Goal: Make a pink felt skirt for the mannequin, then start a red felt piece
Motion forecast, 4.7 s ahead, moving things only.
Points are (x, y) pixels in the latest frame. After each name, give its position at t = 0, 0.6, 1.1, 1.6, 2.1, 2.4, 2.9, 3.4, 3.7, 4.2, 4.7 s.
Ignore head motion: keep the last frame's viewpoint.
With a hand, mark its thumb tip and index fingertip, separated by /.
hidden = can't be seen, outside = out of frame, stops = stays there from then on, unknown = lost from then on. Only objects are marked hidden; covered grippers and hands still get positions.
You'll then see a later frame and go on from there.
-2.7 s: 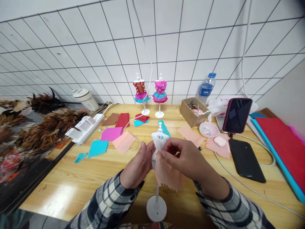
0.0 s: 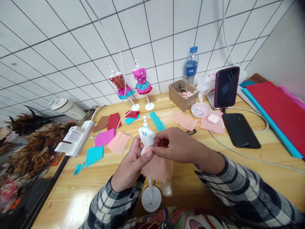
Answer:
small white mannequin on a stand: (148, 141) (147, 140) (147, 140) (149, 141) (150, 140) (147, 138) (139, 140) (142, 138) (143, 139) (144, 140) (147, 141)
pink felt piece with zigzag edge: (158, 167) (157, 165) (158, 165) (158, 166) (159, 160) (158, 161) (160, 159) (163, 159) (163, 160) (159, 162) (162, 164)
left hand: (153, 149)/(152, 135) (148, 147)/(150, 135) (155, 153)/(152, 135) (151, 147)/(155, 138) (161, 164)/(159, 134) (151, 152)/(154, 132) (144, 147)/(148, 136) (143, 144)/(147, 135) (143, 144)/(147, 134) (145, 146)/(150, 135) (152, 154)/(152, 136)
right hand: (153, 151)/(157, 153) (153, 150)/(155, 153) (154, 150)/(154, 151) (153, 151)/(156, 152) (153, 149)/(158, 150) (153, 150)/(155, 150) (153, 145)/(156, 144) (152, 149)/(156, 149) (154, 147)/(160, 150) (153, 149)/(155, 150) (154, 149)/(156, 153)

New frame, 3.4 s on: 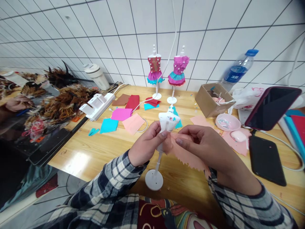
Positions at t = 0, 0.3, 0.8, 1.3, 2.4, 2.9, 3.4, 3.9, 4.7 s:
small white mannequin on a stand: (168, 125) (168, 127) (170, 127) (172, 130) (164, 124) (160, 122) (161, 121) (164, 125) (168, 127)
pink felt piece with zigzag edge: (183, 153) (184, 153) (180, 154) (182, 157) (182, 147) (178, 143) (177, 142) (177, 151) (176, 155)
left hand: (169, 131)/(172, 125) (168, 132)/(172, 124) (171, 134)/(176, 126) (176, 144)/(177, 127) (167, 131)/(169, 121) (164, 129)/(163, 122) (165, 129)/(163, 118) (168, 131)/(169, 119) (174, 135)/(174, 122)
right hand: (176, 139)/(177, 141) (178, 138)/(181, 143) (176, 140)/(176, 141) (176, 140)/(175, 144) (174, 137)/(175, 140) (176, 142)/(183, 138) (180, 146)/(176, 137) (174, 137)/(174, 143) (171, 139)/(175, 145)

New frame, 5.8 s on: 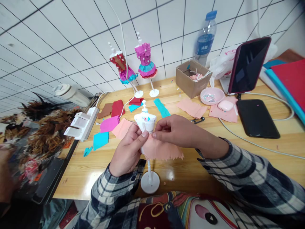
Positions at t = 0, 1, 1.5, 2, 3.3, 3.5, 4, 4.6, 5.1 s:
small white mannequin on a stand: (146, 125) (146, 127) (148, 128) (149, 129) (145, 131) (147, 132) (148, 131) (146, 128) (147, 128)
pink felt piece with zigzag edge: (161, 148) (159, 151) (160, 153) (158, 153) (157, 156) (159, 157) (160, 157) (154, 152) (155, 152)
left hand: (151, 131)/(150, 119) (148, 133)/(151, 120) (153, 136)/(155, 124) (153, 137)/(157, 126) (150, 143)/(154, 129) (152, 144)/(156, 129) (153, 139)/(158, 127) (146, 137)/(153, 122) (146, 134)/(151, 121)
right hand: (153, 136)/(159, 138) (154, 137)/(155, 139) (157, 139)/(159, 142) (153, 140)/(158, 143) (153, 140)/(154, 143) (155, 141)/(156, 144) (155, 140)/(161, 143) (152, 140)/(156, 144) (153, 138)/(154, 139)

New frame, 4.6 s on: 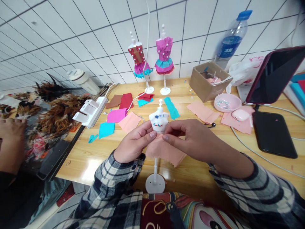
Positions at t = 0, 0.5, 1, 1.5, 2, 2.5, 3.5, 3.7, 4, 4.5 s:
pink felt piece with zigzag edge: (164, 150) (164, 150) (168, 152) (168, 153) (170, 153) (163, 149) (168, 151) (167, 150) (167, 150) (163, 149)
left hand: (158, 133)/(167, 119) (158, 130)/(164, 118) (162, 137)/(168, 121) (164, 137)/(171, 122) (164, 133)/(171, 124) (157, 131)/(165, 122) (165, 143)/(169, 123) (166, 142)/(171, 124) (164, 135)/(170, 123) (158, 133)/(164, 122)
right hand: (164, 137)/(167, 142) (164, 136)/(164, 137) (166, 135)/(163, 135) (166, 137)/(167, 138) (165, 136)/(168, 136) (164, 134)/(165, 139) (167, 137)/(167, 140) (166, 136)/(168, 140) (165, 136)/(171, 142) (165, 138)/(166, 141)

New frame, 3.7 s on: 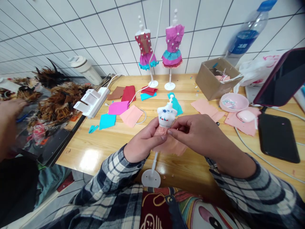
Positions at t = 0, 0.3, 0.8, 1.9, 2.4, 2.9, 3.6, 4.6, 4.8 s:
left hand: (169, 137)/(176, 118) (168, 129)/(174, 118) (162, 127)/(169, 116) (171, 138)/(170, 116) (169, 138)/(170, 117) (167, 130)/(169, 120) (164, 130)/(168, 115) (170, 139)/(172, 119) (169, 138)/(172, 119)

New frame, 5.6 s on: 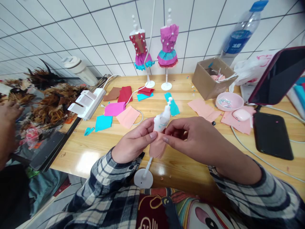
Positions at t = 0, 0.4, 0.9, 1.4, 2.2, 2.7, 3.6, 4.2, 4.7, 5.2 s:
small white mannequin on a stand: (162, 124) (157, 125) (162, 125) (163, 126) (154, 121) (154, 122) (154, 124) (121, 111) (126, 111) (146, 113)
pink felt piece with zigzag edge: (158, 146) (155, 145) (157, 149) (158, 151) (154, 144) (155, 141) (156, 144) (140, 133) (143, 134) (155, 136)
left hand: (158, 133)/(166, 118) (163, 146)/(165, 118) (164, 143)/(168, 119) (164, 140)/(170, 117) (155, 134)/(161, 115) (165, 148)/(164, 124) (163, 150)/(165, 122) (139, 133)/(134, 101) (139, 130)/(141, 105) (144, 120)/(150, 108)
right hand: (163, 137)/(165, 142) (161, 139)/(164, 142) (163, 138)/(163, 140) (163, 137)/(163, 138) (160, 137)/(159, 139) (162, 137)/(165, 139) (161, 138)/(164, 140) (146, 152)/(152, 152) (153, 141)/(156, 147) (160, 127)/(156, 129)

